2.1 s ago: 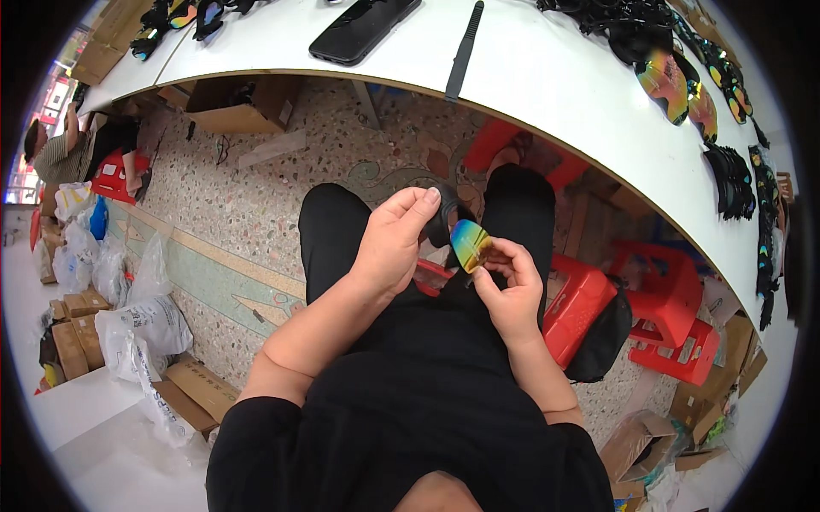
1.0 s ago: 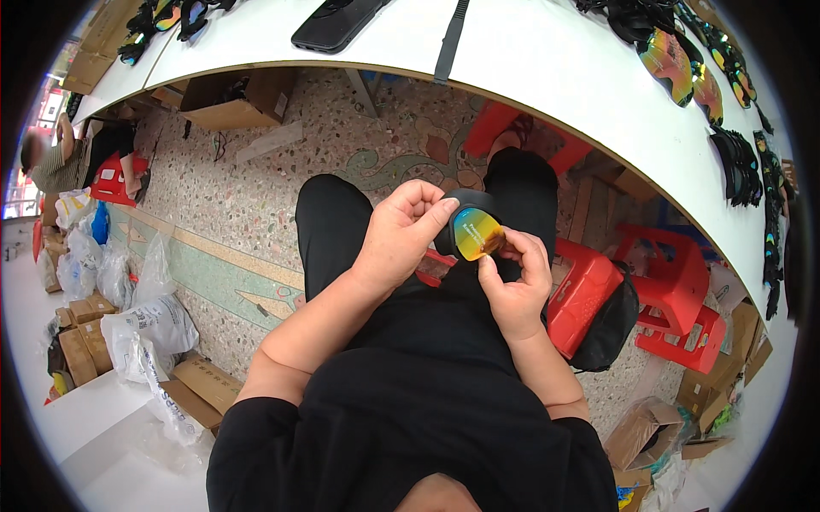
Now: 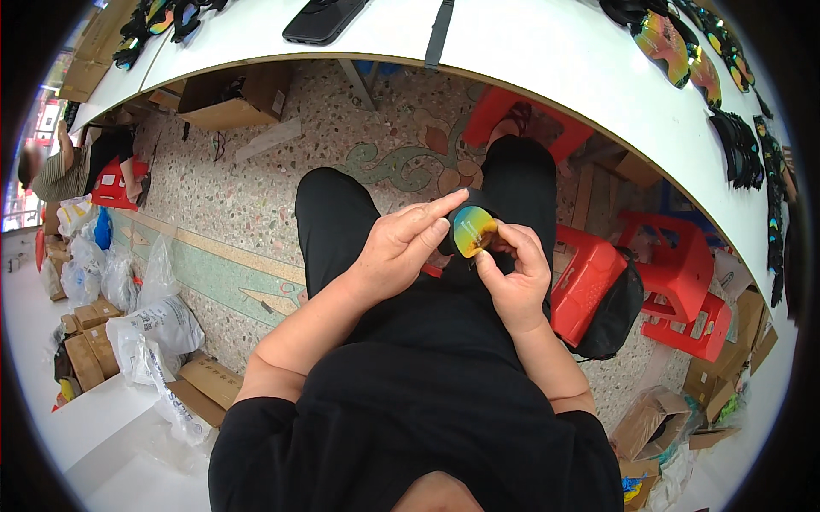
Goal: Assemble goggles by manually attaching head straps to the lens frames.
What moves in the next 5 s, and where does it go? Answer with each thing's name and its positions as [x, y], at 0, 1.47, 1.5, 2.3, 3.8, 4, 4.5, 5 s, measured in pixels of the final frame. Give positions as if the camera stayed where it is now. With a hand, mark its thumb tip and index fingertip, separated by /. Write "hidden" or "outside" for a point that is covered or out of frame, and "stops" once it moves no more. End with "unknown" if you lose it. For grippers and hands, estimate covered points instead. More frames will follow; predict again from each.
rainbow mirrored goggle lens: [478, 234] [464, 244] [464, 244] [456, 246] [449, 238] [450, 238] [458, 250] [456, 248]
black padded goggle frame: [454, 225] [451, 241] [452, 241] [454, 253] [449, 249] [450, 250] [457, 260] [453, 258]
left hand: [440, 225]/[459, 195] [445, 274]/[474, 217] [444, 275]/[473, 217] [434, 285]/[456, 221] [433, 271]/[444, 204] [429, 268]/[445, 207] [446, 277]/[459, 231] [443, 266]/[448, 226]
right hand: [478, 255]/[495, 224] [469, 261]/[483, 234] [469, 262]/[483, 235] [472, 265]/[494, 235] [454, 291]/[471, 230] [453, 287]/[471, 232] [468, 296]/[475, 235] [532, 245]/[480, 231]

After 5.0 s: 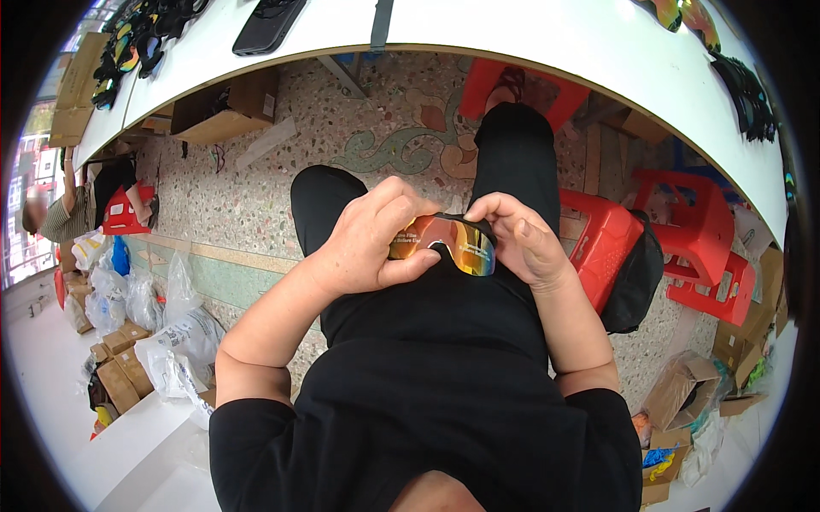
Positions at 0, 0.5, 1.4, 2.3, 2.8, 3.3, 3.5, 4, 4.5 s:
rainbow mirrored goggle lens: [442, 236] [439, 232] [442, 217] [448, 212] [458, 216] [464, 218] [463, 214] [456, 232] [458, 237]
black padded goggle frame: [441, 247] [437, 244] [444, 233] [451, 225] [460, 232] [465, 232] [464, 228] [457, 245] [458, 250]
left hand: [432, 256]/[431, 214] [424, 252]/[421, 210] [437, 237]/[417, 195] [449, 230]/[421, 197] [470, 254]/[434, 204] [475, 262]/[437, 204] [473, 260]/[436, 205] [449, 248]/[436, 214] [465, 279]/[440, 226]
right hand: [523, 225]/[469, 214] [511, 229]/[466, 210] [526, 238]/[495, 195] [496, 224]/[488, 219] [478, 241]/[478, 221] [464, 236]/[468, 215] [465, 233]/[462, 222] [483, 264]/[497, 206] [464, 254]/[474, 218]

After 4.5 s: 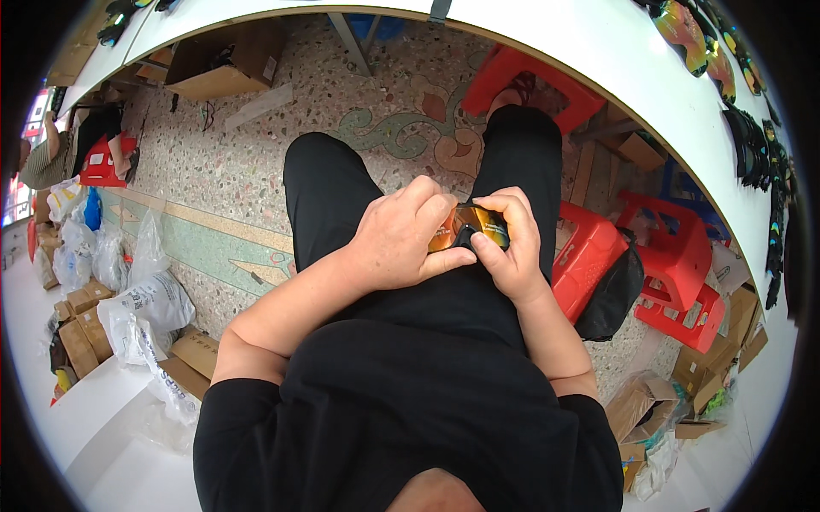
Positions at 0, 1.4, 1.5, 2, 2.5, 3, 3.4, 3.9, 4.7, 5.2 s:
rainbow mirrored goggle lens: [466, 221] [471, 185] [451, 194] [421, 178] [413, 176] [407, 177] [437, 155] [483, 189] [468, 169] [480, 204]
black padded goggle frame: [465, 234] [456, 184] [437, 194] [409, 182] [402, 179] [396, 180] [423, 158] [465, 191] [454, 179] [476, 214]
thin black goggle rim: hidden hidden hidden hidden hidden hidden [516, 106] [508, 202] [487, 189] [500, 201]
left hand: [468, 264]/[450, 207] [413, 184]/[414, 160] [443, 203]/[449, 180] [440, 195]/[440, 177] [426, 191]/[431, 183] [421, 195]/[425, 184] [451, 182]/[455, 165] [495, 219]/[501, 195] [480, 192]/[482, 181] [422, 189]/[425, 164]
right hand: [470, 239]/[484, 205] [470, 215]/[488, 186] [452, 220]/[472, 188] [430, 229]/[446, 181] [529, 63]/[529, 38] unknown

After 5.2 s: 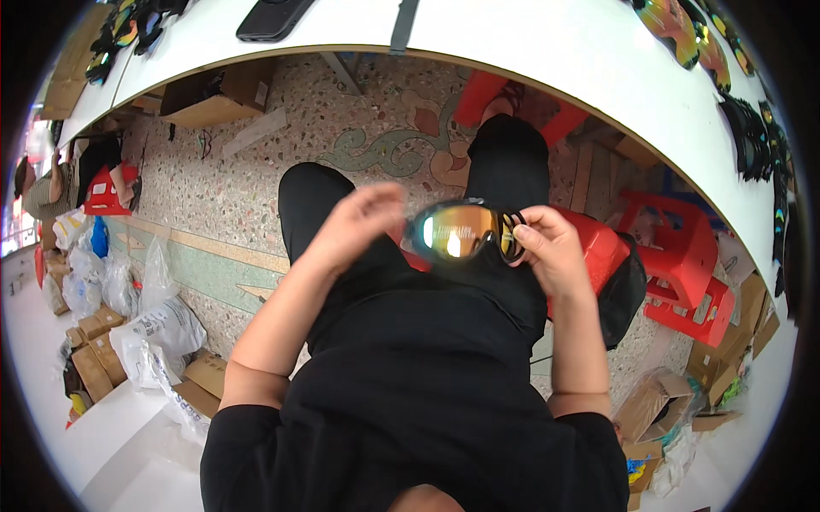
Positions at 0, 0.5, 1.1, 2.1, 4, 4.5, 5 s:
rainbow mirrored goggle lens: [469, 230] [501, 246] [498, 250] [502, 250] [504, 255] [504, 258] [514, 252]
black padded goggle frame: [465, 241] [498, 253] [497, 258] [500, 258] [503, 261] [502, 267] [514, 262]
thin black goggle rim: [488, 225] [513, 250] [509, 259] [505, 257] [501, 259] [502, 262] [515, 255]
left hand: [409, 220]/[412, 193] [521, 240]/[505, 196] [507, 238]/[504, 204] [497, 239]/[497, 217] [482, 273]/[470, 261] [491, 262]/[483, 247] [499, 234]/[496, 210]
right hand: [516, 227]/[512, 218] [514, 219]/[512, 201] [522, 252]/[529, 246] [513, 243]/[515, 220] [499, 268]/[527, 246] [515, 279]/[538, 235] [529, 282]/[539, 232]

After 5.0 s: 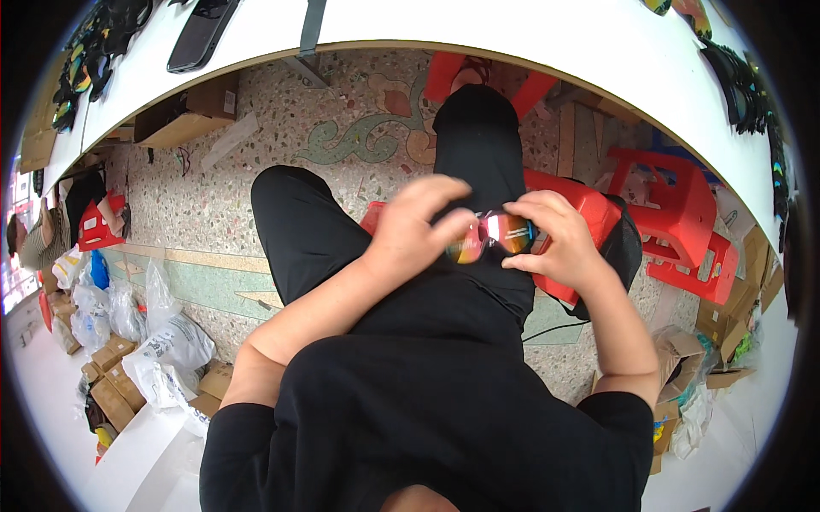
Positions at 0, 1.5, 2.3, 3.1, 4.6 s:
rainbow mirrored goggle lens: [487, 233] [496, 244] [497, 252] [486, 236] [445, 242]
black padded goggle frame: [488, 243] [493, 249] [494, 255] [485, 245] [447, 253]
thin black goggle rim: [488, 236] [495, 249] [497, 255] [486, 240] [449, 241]
left hand: [467, 216]/[460, 191] [489, 211]/[483, 208] [501, 228]/[488, 225] [476, 234]/[463, 227] [437, 252]/[428, 222]
right hand: [509, 261]/[512, 208] [512, 216]/[518, 214] [508, 236]/[511, 225] [488, 246]/[500, 207] [473, 273]/[479, 256]

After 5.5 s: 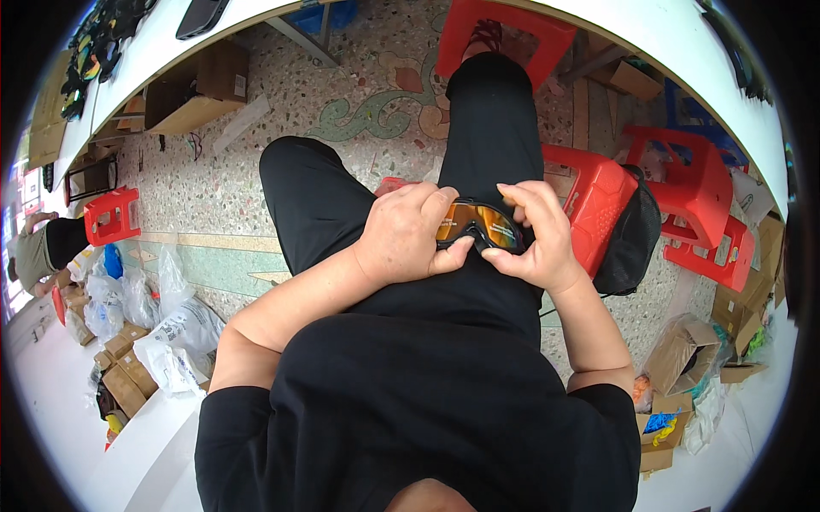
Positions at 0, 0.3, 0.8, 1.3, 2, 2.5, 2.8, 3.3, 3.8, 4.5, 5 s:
rainbow mirrored goggle lens: [474, 220] [474, 218] [469, 216] [464, 210] [469, 212] [470, 212] [468, 209] [467, 208] [461, 211] [461, 218] [457, 224]
black padded goggle frame: [474, 233] [474, 230] [468, 227] [465, 223] [468, 225] [468, 222] [466, 218] [465, 217] [461, 220] [462, 232] [460, 238]
thin black goggle rim: [475, 223] [475, 221] [470, 218] [466, 214] [470, 216] [469, 214] [467, 212] [466, 211] [460, 214] [462, 223] [461, 227]
left hand: [465, 239]/[449, 192] [467, 244]/[455, 192] [450, 243]/[451, 219] [439, 242]/[436, 211] [444, 241]/[439, 216] [459, 232]/[462, 192] [461, 227]/[459, 192] [463, 220]/[460, 190] [459, 214]/[452, 189] [445, 252]/[447, 191] [444, 260]/[445, 201]
right hand: [483, 249]/[501, 195] [482, 243]/[488, 205] [472, 237]/[481, 210] [476, 236]/[484, 205] [474, 241]/[486, 200] [468, 240]/[485, 189] [467, 241]/[476, 187] [464, 243]/[468, 195] [457, 243]/[466, 195] [483, 260]/[478, 193] [476, 258]/[474, 207]

